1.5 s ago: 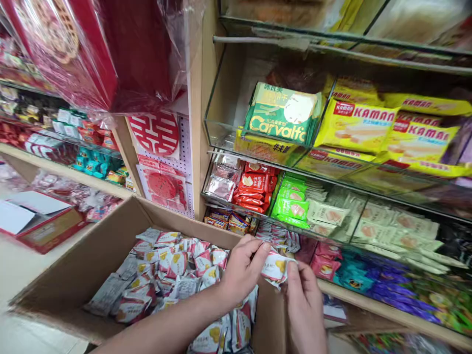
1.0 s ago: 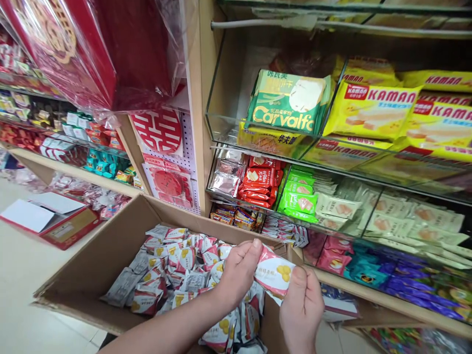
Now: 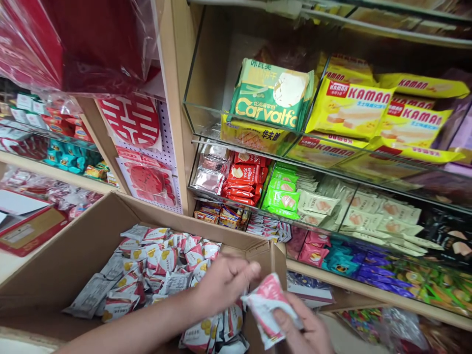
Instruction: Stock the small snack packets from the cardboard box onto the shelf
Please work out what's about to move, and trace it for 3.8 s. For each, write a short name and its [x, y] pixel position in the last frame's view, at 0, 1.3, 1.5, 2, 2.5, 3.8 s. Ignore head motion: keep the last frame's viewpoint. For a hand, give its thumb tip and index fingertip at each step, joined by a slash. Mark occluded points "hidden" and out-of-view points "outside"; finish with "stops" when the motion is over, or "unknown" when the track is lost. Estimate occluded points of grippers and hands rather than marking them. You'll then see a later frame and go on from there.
white and pink snack packet: [270, 309] [278, 230] [283, 240] stops
white and pink snack packet: hidden hidden hidden hidden [225, 260] [229, 313]
left hand: [255, 264]/[246, 290] [217, 242]/[225, 223] [217, 242]/[225, 221] [219, 262]/[222, 246] [236, 263]/[231, 248] [238, 253]/[232, 270]
right hand: [280, 305]/[271, 294] [284, 242]/[284, 247] [286, 244]/[285, 248] unknown

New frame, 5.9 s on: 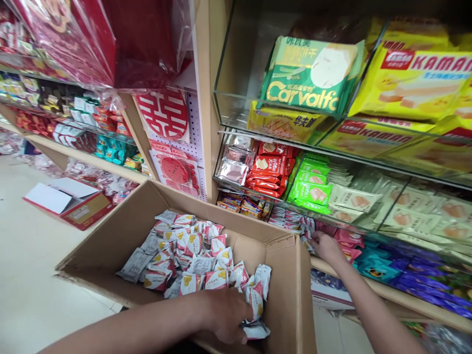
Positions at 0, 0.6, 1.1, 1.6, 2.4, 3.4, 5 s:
white and pink snack packet: hidden hidden [269, 266] [268, 275] [313, 237] [304, 229] [306, 234]
left hand: [247, 344]/[253, 334] [227, 246]/[226, 246] [268, 246]/[261, 253] [255, 248]/[254, 258] [252, 226]/[250, 214] [250, 229]/[249, 214] [243, 241]/[248, 222]
right hand: [309, 241]/[309, 240] [319, 295]/[317, 296] [285, 251]/[272, 258] [294, 267]/[279, 268] [317, 240]/[322, 241] [304, 241]/[302, 234] [296, 244]/[295, 240]

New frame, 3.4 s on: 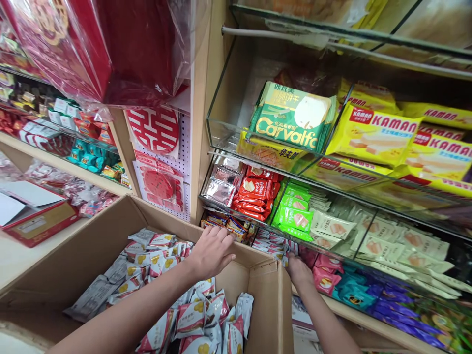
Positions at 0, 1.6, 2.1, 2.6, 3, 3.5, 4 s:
white and pink snack packet: hidden hidden hidden hidden hidden [247, 269] [254, 288]
left hand: [236, 255]/[236, 238] [228, 269]/[235, 247] [227, 265]/[233, 245] [226, 264]/[233, 245] [226, 256]/[235, 240] [236, 254]/[237, 274] [261, 274]/[257, 290]
right hand: [290, 267]/[288, 258] [282, 270]/[282, 265] [288, 262]/[289, 257] unknown

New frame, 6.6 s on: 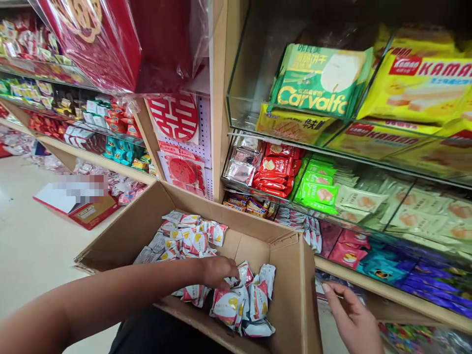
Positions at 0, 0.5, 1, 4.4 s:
white and pink snack packet: [235, 278] [278, 269] [284, 273] hidden
left hand: [229, 290]/[240, 281] [282, 289]/[293, 246] [275, 253]/[268, 273] [285, 244]/[279, 251]
right hand: [325, 291]/[325, 289] [277, 275]/[276, 259] [308, 261]/[285, 265] [302, 252]/[285, 251]

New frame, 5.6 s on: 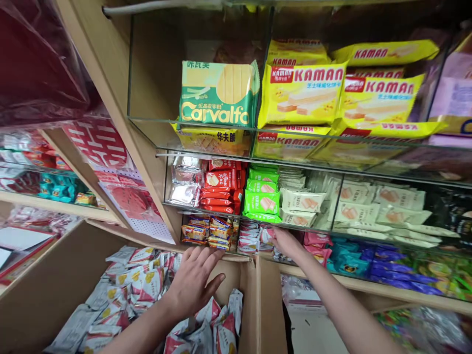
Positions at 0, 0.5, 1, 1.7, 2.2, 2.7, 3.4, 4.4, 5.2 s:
white and pink snack packet: hidden hidden hidden hidden [201, 325] [192, 293] [208, 331] [247, 337] [272, 244]
left hand: [221, 274]/[225, 256] [220, 271]/[225, 253] [219, 271]/[224, 251] [216, 275]/[228, 253] [194, 352]/[199, 341] [192, 302]/[199, 286] [199, 286]/[197, 303] [207, 293]/[218, 302] [224, 280]/[229, 255]

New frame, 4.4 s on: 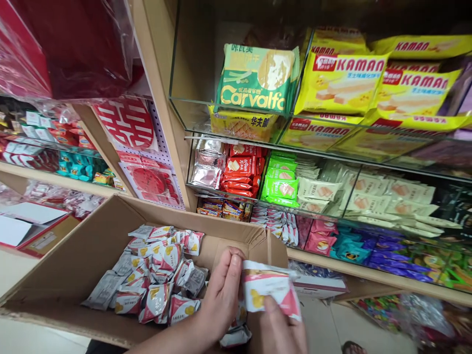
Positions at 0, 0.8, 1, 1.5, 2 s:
white and pink snack packet: [269, 291] [279, 228] [278, 229] hidden hidden
left hand: [238, 254]/[244, 264] [241, 252]/[245, 232] stops
right hand: [269, 298]/[265, 288] [283, 232]/[278, 224] [284, 233]/[276, 227] [274, 233]/[270, 227] [270, 232]/[268, 222]

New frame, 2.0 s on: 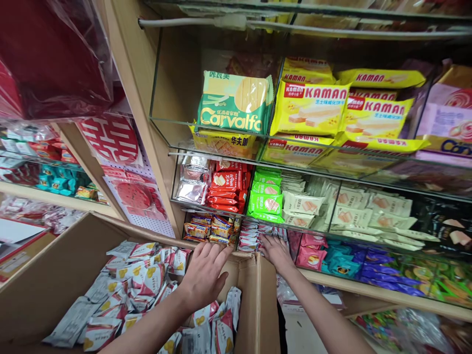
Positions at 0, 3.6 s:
left hand: [226, 271]/[233, 249] [234, 260]/[227, 258]

